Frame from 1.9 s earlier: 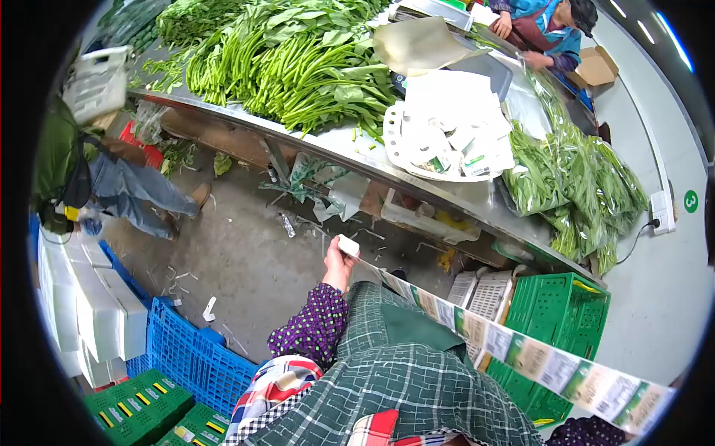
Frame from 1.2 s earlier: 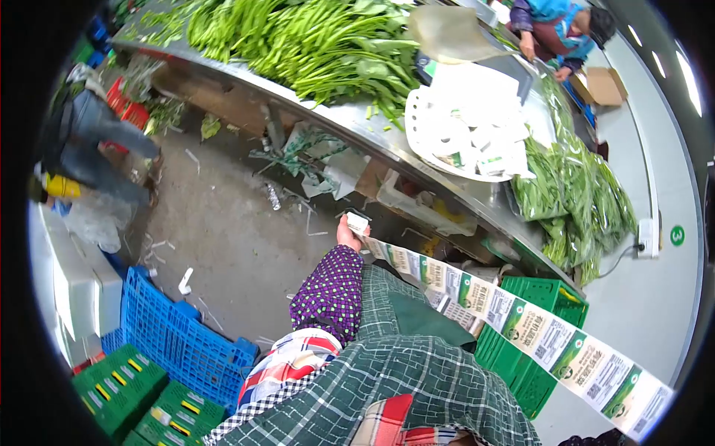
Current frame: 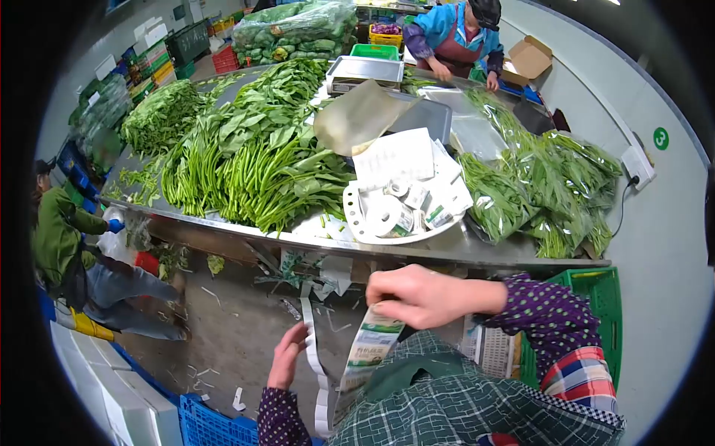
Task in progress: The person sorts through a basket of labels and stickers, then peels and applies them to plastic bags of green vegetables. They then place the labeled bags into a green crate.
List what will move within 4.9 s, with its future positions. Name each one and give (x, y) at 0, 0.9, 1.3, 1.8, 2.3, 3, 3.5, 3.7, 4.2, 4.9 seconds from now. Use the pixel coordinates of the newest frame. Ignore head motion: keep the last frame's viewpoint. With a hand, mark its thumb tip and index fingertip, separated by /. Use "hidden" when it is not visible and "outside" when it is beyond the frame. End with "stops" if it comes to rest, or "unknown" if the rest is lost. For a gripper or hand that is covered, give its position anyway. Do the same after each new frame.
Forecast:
long strip of printed labels: (372, 343) (311, 219) (324, 206) (343, 198) (341, 204) (347, 198) (352, 188) (353, 176) (363, 172) (351, 174)
left hand: (298, 343)/(304, 327) (312, 194)/(312, 195) (325, 201)/(323, 200) (345, 199)/(349, 201) (347, 208)/(349, 206) (351, 203)/(352, 200) (357, 195)/(357, 189) (357, 184)/(357, 178) (365, 173)/(365, 172) (355, 177)/(356, 177)
right hand: (381, 311)/(382, 302) (460, 185)/(462, 194) (454, 134)/(452, 141) (439, 122)/(437, 127) (431, 149)/(429, 148) (428, 149)/(430, 122) (417, 187)/(414, 165) (416, 198)/(412, 172) (430, 191)/(430, 175) (430, 198)/(425, 183)

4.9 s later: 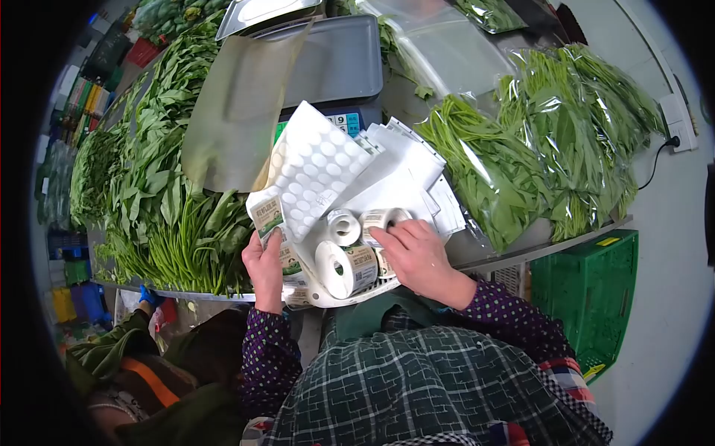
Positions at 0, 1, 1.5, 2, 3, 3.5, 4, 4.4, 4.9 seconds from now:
long strip of printed labels: (270, 225) (282, 233) (287, 224) (287, 225) (282, 225) (268, 234) (266, 250) (252, 266) (253, 266)
large label roll: (345, 269) (345, 269) (345, 269) (345, 269) (318, 50) (310, 64) stops
medium label roll: (385, 226) (411, 215) (383, 229) (366, 235) (335, 246) (348, 250) (331, 93) (287, 78) (294, 74)
small label roll: (343, 227) (343, 227) (343, 227) (343, 227) (343, 227) (343, 227) (343, 227) (343, 227) (325, 254)
translucent yellowish plastic sheet: (240, 111) (240, 111) (240, 111) (240, 111) (240, 111) (240, 111) (240, 111) (212, 134) (197, 139)
left hand: (276, 231)/(280, 224) (280, 240)/(277, 231) (283, 233)/(280, 225) (282, 240)/(279, 229) (279, 241)/(277, 232) (272, 241)/(268, 228) (273, 257)/(271, 245) (261, 275)/(259, 266) (263, 274)/(260, 266)
right hand: (391, 252)/(378, 232) (423, 210)/(411, 190) (388, 233)/(370, 204) (356, 246)/(335, 235) (340, 70)/(324, 52) (353, 268)/(348, 238) (329, 115)/(308, 71) (282, 83)/(256, 83) (322, 262)/(319, 235)

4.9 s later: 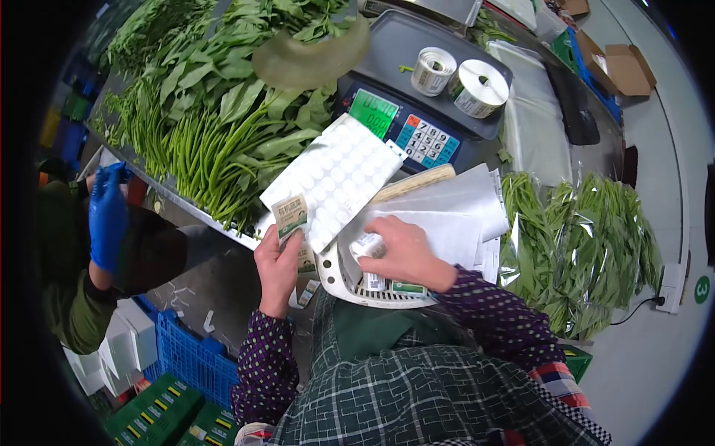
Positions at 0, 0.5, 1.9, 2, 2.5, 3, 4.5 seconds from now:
long strip of printed labels: (292, 219) (283, 232) (277, 254) (278, 254) (281, 235) (282, 241) (366, 261)
sheet of round white stickers: (333, 178) (333, 178) (333, 178) (333, 178) (314, 200) (342, 225) (441, 274)
small label roll: (368, 246) (385, 56) (368, 47) stops
small label roll with QR code: (374, 280) (374, 280) (382, 35) (388, 40) (401, 43) stops
left hand: (298, 233)/(298, 223) (292, 249)/(291, 238) (290, 266)/(288, 253) (291, 265)/(288, 253) (290, 251)/(291, 240) (293, 256)/(294, 243) (349, 272)/(363, 260)
right hand: (365, 253)/(375, 228) (386, 64)/(386, 45) (396, 53)/(388, 40) (392, 55)/(385, 38) (383, 195)/(357, 172) (415, 231)/(394, 217) (469, 295)/(492, 271)

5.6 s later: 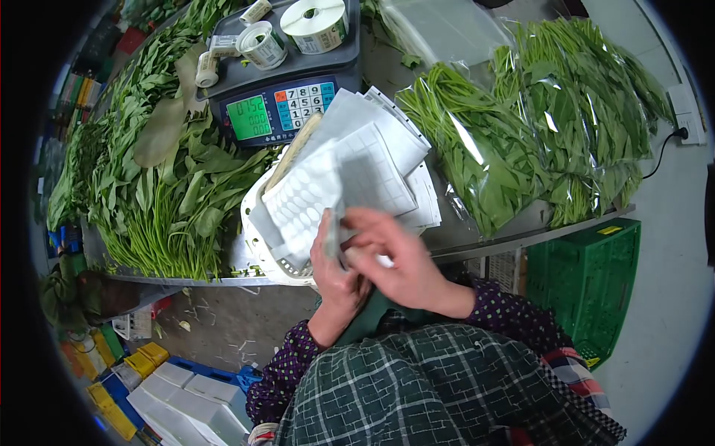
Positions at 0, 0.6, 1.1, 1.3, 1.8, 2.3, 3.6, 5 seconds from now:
long strip of printed labels: hidden (299, 246) (305, 246) (308, 246) (315, 245) hidden hidden hidden
sheet of round white stickers: (304, 206) (289, 222) (294, 209) (296, 210) (290, 217) hidden hidden hidden
stack of white-backed label sheets: (374, 156) (359, 165) (354, 161) (350, 162) (354, 165) (289, 202) (326, 203) (265, 214)
worn handwritten notebook: (293, 151) (293, 151) (293, 151) (293, 151) (293, 151) (293, 151) hidden (295, 217)
left hand: (370, 262)/(367, 240) (308, 257)/(303, 245) (344, 277)/(342, 260) (336, 271)/(327, 247) (315, 256)/(311, 246) (336, 263)/(329, 243) (358, 273)/(352, 261) (324, 275)/(313, 257)
right hand: (355, 257)/(352, 212) (393, 201)/(402, 171) (325, 257)/(317, 206) (305, 291)/(289, 243) (406, 178)/(407, 147) (290, 289)/(268, 272) (274, 146)/(285, 160) (352, 178)/(332, 171)

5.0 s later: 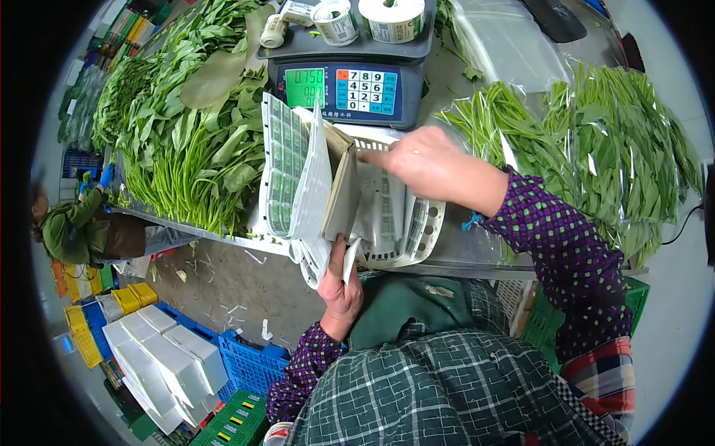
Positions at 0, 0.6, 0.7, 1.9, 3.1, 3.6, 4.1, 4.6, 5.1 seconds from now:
long strip of printed labels: hidden (351, 250) (352, 251) (381, 254) (318, 235) (343, 246) (330, 230) (275, 232) (289, 223)
stack of white-backed label sheets: (299, 184) (345, 170) (350, 169) (387, 169) (302, 180) (321, 180) (311, 172) (278, 176) (289, 166)
worn handwritten notebook: (341, 190) hidden hidden (568, 46) (587, 45) stops
white gridded label sheet: hidden hidden hidden hidden (384, 190) (384, 190) (384, 190) (384, 190) (377, 204)
left hand: (345, 257)/(340, 236) (350, 257)/(350, 249) (351, 257)/(353, 246) (378, 257)/(379, 240) (322, 247)/(313, 224) (348, 255)/(348, 239) (343, 244)/(341, 232) (282, 237)/(278, 225) (298, 235)/(294, 224)
right hand: (400, 169)/(382, 158) (365, 106)/(364, 117) (359, 115)/(357, 115) (604, 60)/(601, 60) (409, 151)/(412, 122) (356, 142)/(365, 152) (351, 123)/(352, 131) (375, 172)/(336, 165) (372, 177)/(367, 169)

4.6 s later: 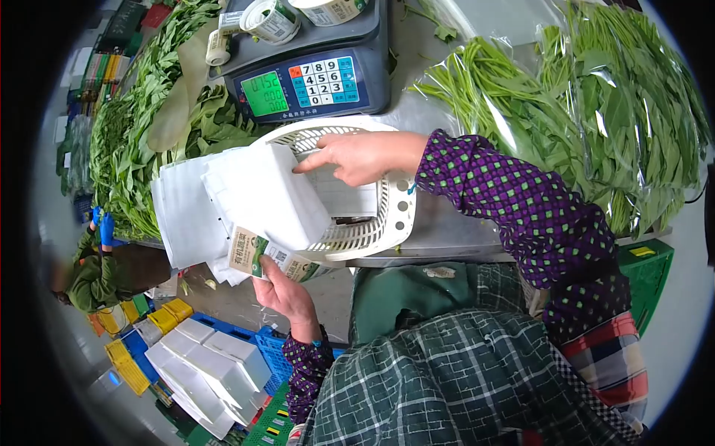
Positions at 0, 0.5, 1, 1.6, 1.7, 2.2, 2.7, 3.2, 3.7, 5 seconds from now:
long strip of printed labels: (257, 254) (268, 244) (279, 246) (271, 256) (270, 256) (303, 258) (317, 284) (253, 307) (242, 275) (386, 289)
white plastic basket: (335, 190) (335, 190) (335, 190) (335, 190) (335, 190) (335, 190) (335, 190) (335, 190) (328, 194) (315, 250)
stack of white-backed label sheets: (240, 206) (245, 196) (239, 209) (233, 215) (233, 215) (253, 200) (355, 170) stops
white gridded label sheet: (349, 195) (355, 204) (353, 209) (350, 209) (350, 212) (383, 116) (475, 205) (254, 295) (252, 271) (460, 329)
left hand: (264, 259)/(261, 246) (278, 254)/(273, 244) (288, 260)/(278, 243) (278, 263)/(269, 249) (275, 262)/(270, 250) (308, 258)/(298, 240) (325, 299)/(337, 275) (254, 319)/(267, 304) (242, 284)/(252, 265) (386, 305)/(390, 289)
right hand: (344, 172)/(303, 174) (350, 172)/(345, 163) (352, 166)/(346, 157) (359, 188)/(347, 178) (359, 191)/(346, 180) (443, 120)/(444, 38) (525, 266)/(639, 181) (295, 292)/(289, 247) (377, 253)/(373, 250) (535, 390)/(536, 375)

